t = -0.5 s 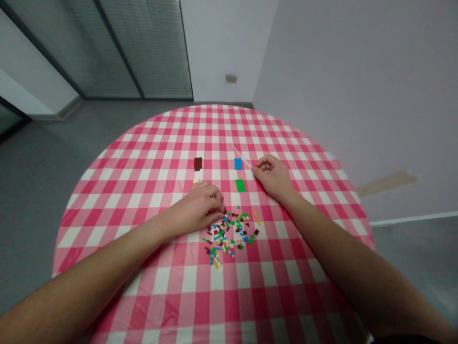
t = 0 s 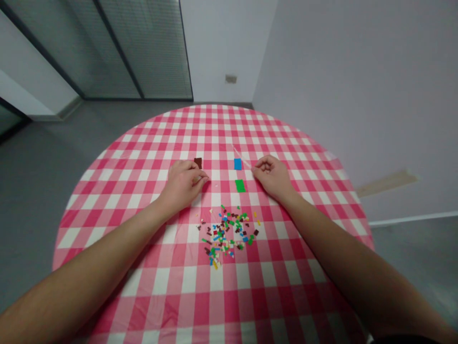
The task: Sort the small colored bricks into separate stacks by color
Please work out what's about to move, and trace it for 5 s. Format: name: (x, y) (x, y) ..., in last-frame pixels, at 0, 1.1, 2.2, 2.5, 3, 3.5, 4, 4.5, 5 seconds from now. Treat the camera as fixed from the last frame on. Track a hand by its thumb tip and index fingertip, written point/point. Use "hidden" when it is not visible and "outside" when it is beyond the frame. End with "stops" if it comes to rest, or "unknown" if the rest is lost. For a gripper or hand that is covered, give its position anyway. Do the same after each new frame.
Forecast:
tiny brown brick: (209, 179) (206, 175) (200, 169) stops
square brown brick: (256, 232) (256, 232) (256, 232) (256, 232) (256, 232) (256, 232) (255, 232) (244, 223) (226, 205)
left hand: (207, 177)/(207, 180) (203, 183)/(209, 179) (203, 178)/(206, 173) (203, 179)/(205, 174) (193, 195)/(201, 199) (214, 237)/(218, 236) (217, 238)/(214, 245) (224, 228)/(223, 232) (223, 206)/(223, 209)
right hand: (252, 169)/(257, 168) (253, 169)/(257, 168) (253, 169)/(257, 169) (252, 169)/(257, 169) (252, 169)/(257, 169) (252, 170)/(256, 169) (261, 225)/(256, 233) (251, 222)/(249, 227) (226, 207)/(227, 210)

